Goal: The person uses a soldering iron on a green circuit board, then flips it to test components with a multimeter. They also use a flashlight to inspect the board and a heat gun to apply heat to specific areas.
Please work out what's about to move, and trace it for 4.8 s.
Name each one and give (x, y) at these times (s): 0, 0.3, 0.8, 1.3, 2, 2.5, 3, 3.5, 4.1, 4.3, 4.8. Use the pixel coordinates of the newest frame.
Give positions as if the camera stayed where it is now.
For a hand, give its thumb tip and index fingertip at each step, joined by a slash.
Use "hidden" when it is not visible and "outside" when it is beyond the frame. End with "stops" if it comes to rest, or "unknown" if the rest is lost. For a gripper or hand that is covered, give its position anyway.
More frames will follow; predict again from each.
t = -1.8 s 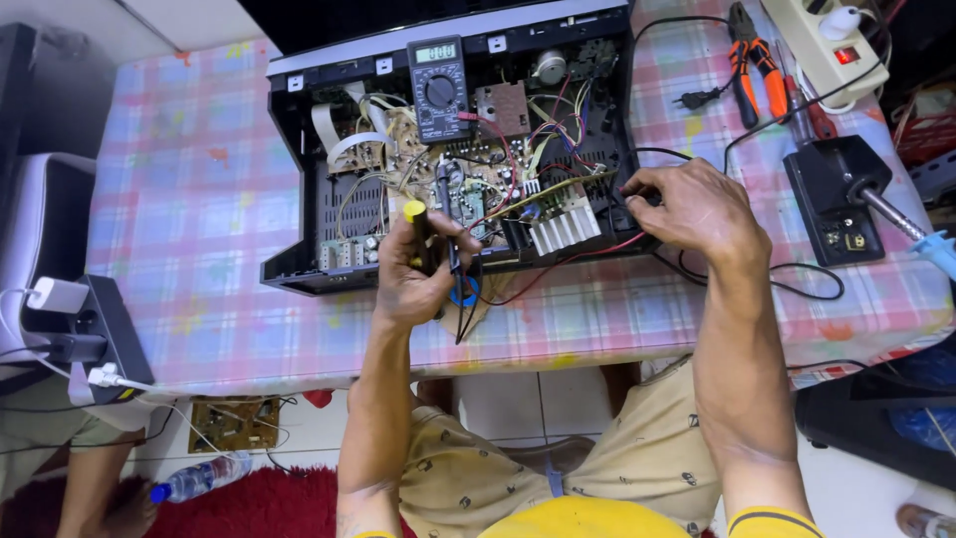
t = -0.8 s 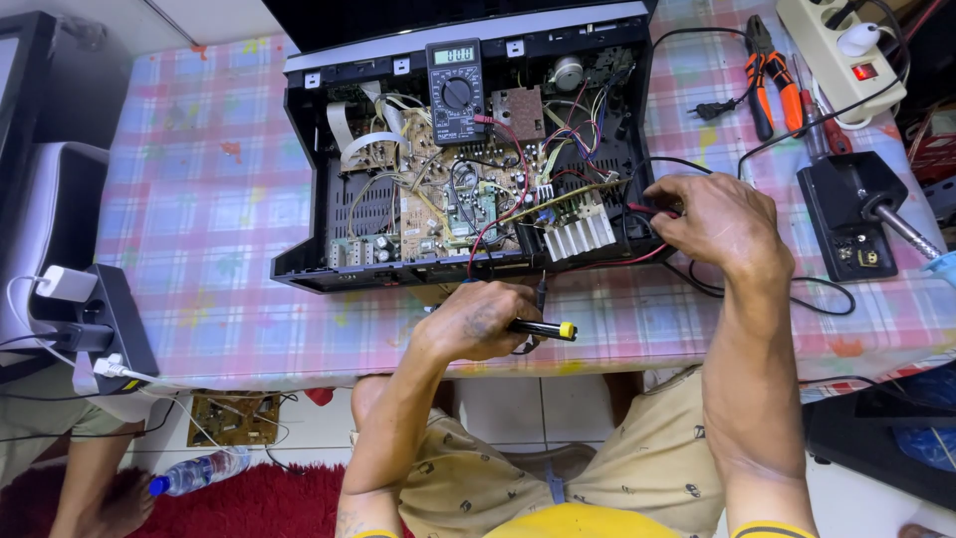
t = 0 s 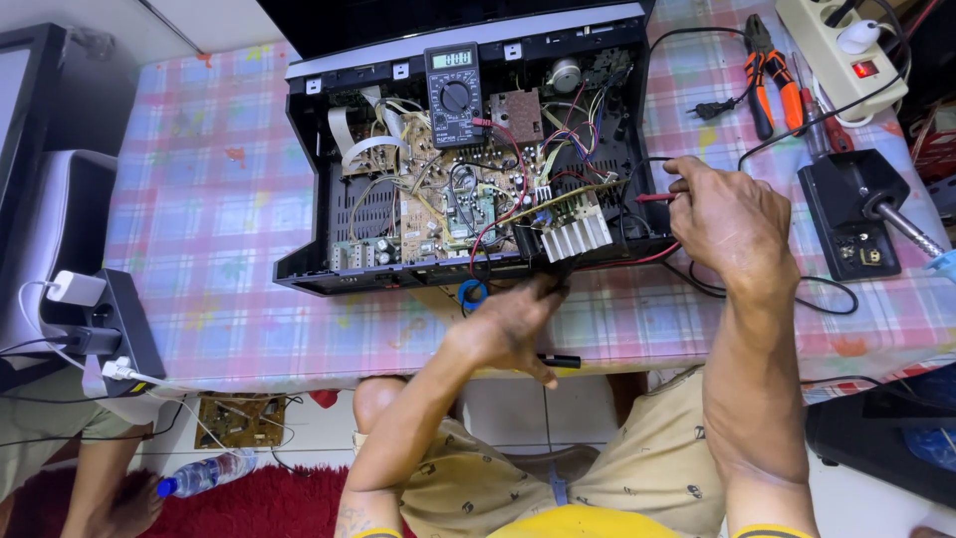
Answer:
black and yellow desoldering pump: (515, 356) (515, 356) (522, 322) (517, 326) (507, 333) stops
black multimeter probe: (559, 284) (567, 285) (555, 282) (574, 299) (486, 262) (457, 262) (466, 269) (471, 278) (470, 275) (467, 276) (507, 276)
red multimeter probe: (663, 197) (665, 197) (692, 152) (695, 143) (700, 138) (593, 203) (567, 251) (575, 253) (576, 254) (577, 245) (593, 234)
left hand: (551, 387)/(566, 292) (546, 354)/(570, 299) (530, 309)/(558, 290) (557, 303)/(569, 311) (522, 266)/(512, 251) (497, 250)/(486, 236) (488, 257)/(499, 240) (497, 271)/(514, 235) (491, 266)/(503, 223) (488, 267)/(498, 221) (525, 281)/(538, 254)
right hand: (694, 204)/(674, 168) (693, 197)/(675, 165) (734, 159)/(712, 134) (719, 155)/(744, 155) (710, 183)/(700, 168) (614, 216)/(599, 202) (563, 255)/(540, 252) (568, 257)/(547, 263) (567, 254)/(546, 260) (562, 252)/(545, 244) (586, 242)/(556, 226)

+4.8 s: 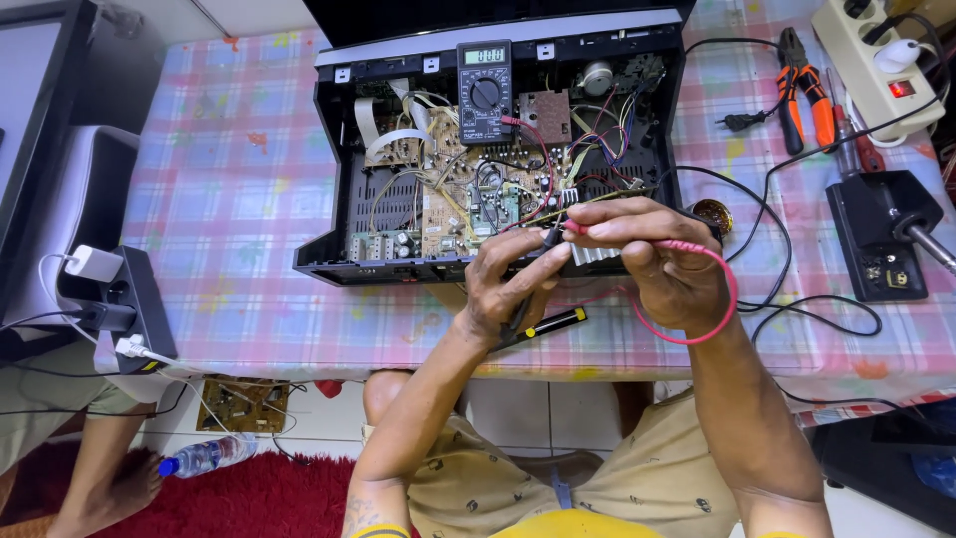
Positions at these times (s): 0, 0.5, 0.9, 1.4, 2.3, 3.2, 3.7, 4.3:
black multimeter probe: (533, 276) (542, 269) (570, 259) (586, 251) (589, 239) (597, 235) (572, 261) (498, 261)
red multimeter probe: (629, 239) (633, 230) (671, 216) (694, 211) (695, 205) (705, 199) (679, 217) (637, 233)
left hand: (552, 282)/(567, 256) (559, 263)/(576, 245) (567, 248)/(577, 226) (484, 101)/(471, 81) (492, 86)/(470, 97) (467, 72)/(448, 92) (577, 274)/(569, 205) (546, 242)/(545, 226)
right hand: (622, 247)/(590, 229) (594, 233)/(589, 214) (626, 213)/(625, 208) (652, 211)/(655, 201) (656, 206)/(662, 194) (665, 197)/(670, 186) (635, 211)/(640, 203) (601, 221)/(593, 213)

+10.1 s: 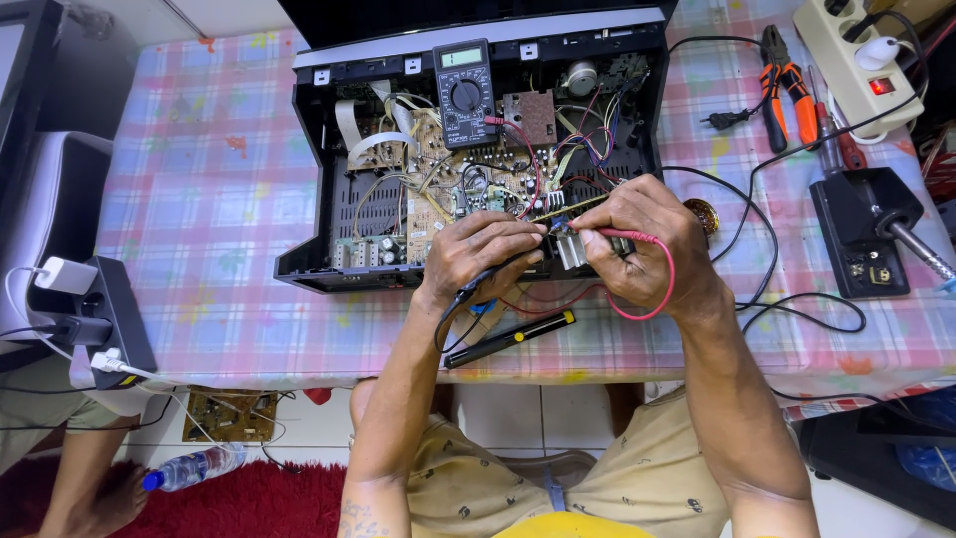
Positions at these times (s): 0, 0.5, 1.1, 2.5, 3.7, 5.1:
red multimeter probe: (615, 233) (613, 230) (621, 227) (592, 217) (606, 220) (619, 234)
right hand: (584, 230)/(579, 230) (583, 227)/(575, 228) (586, 223)/(583, 225) (567, 221)/(573, 208) (572, 225)/(572, 214) (594, 232)/(589, 223)

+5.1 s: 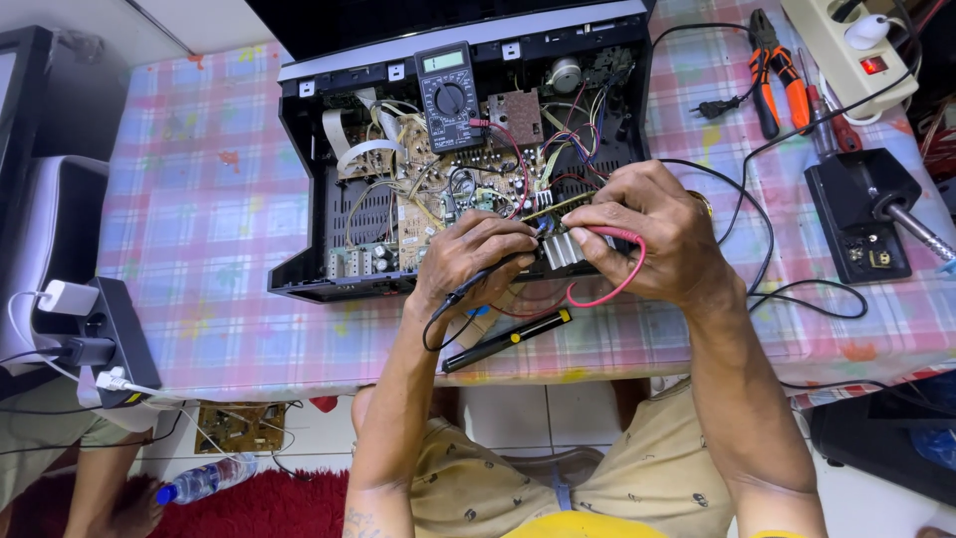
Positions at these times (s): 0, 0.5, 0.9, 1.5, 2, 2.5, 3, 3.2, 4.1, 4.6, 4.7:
black multimeter probe: (478, 276) (483, 272) (482, 270) (480, 270) (475, 270) (436, 255) (441, 245) (439, 232) (425, 211) (427, 222) (430, 224)
red multimeter probe: (602, 230) (600, 230) (596, 235) (601, 234) (606, 202) (612, 200) (650, 206) (603, 242) (564, 276) (563, 295) (570, 286)
green circuit board with heatsink: (565, 218) (565, 218) (565, 218) (565, 218) (562, 218) (559, 216) (569, 200) (562, 198) (562, 208) (573, 217) (574, 217)
left hand: (530, 257)/(539, 246) (533, 254)/(537, 244) (532, 251)/(536, 243) (531, 252)/(535, 242) (531, 254)/(534, 244) (487, 240)/(492, 227) (484, 228)/(486, 215) (483, 218)/(487, 192) (461, 203)/(479, 192) (470, 218)/(487, 206) (473, 220)/(490, 207)
right hand: (577, 230)/(572, 221) (574, 229)/(567, 223) (572, 229)/(564, 227) (575, 229)/(568, 227) (569, 215)/(567, 190) (569, 204)/(569, 199) (605, 208)/(608, 197) (566, 231)/(570, 222) (530, 258)/(533, 264) (530, 291)/(527, 291) (529, 287)/(531, 281)

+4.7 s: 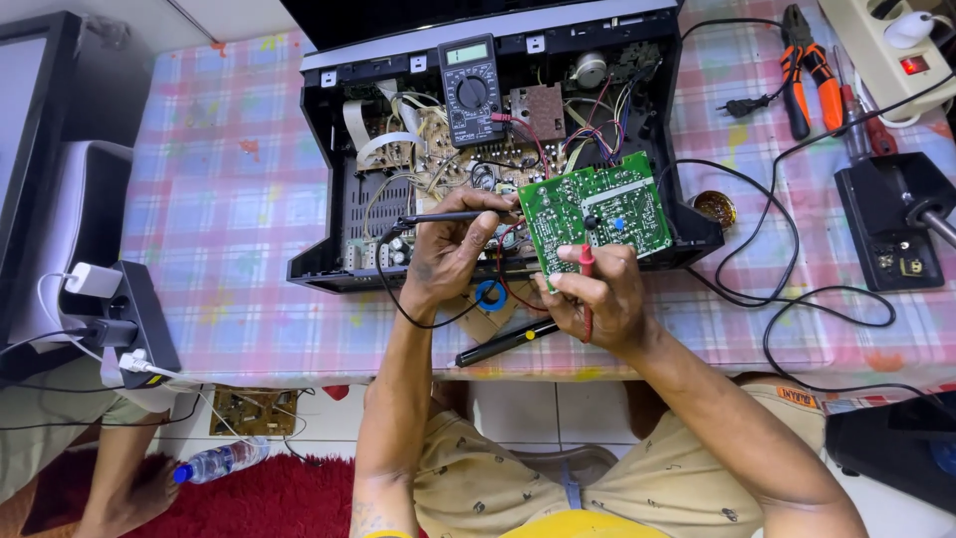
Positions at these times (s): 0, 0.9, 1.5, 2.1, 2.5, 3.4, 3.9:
red multimeter probe: (587, 284) (602, 284) (621, 289) (619, 285) (602, 304) (617, 295) (616, 296)
left hand: (492, 214)/(509, 202) (501, 217)/(516, 208) (495, 219)/(511, 220) stops
right hand: (546, 284)/(548, 278) (577, 265)/(584, 243) (575, 266)/(573, 254) (573, 261)/(572, 254) (561, 277)/(560, 267) (576, 266)/(573, 262) (572, 265)/(572, 261)

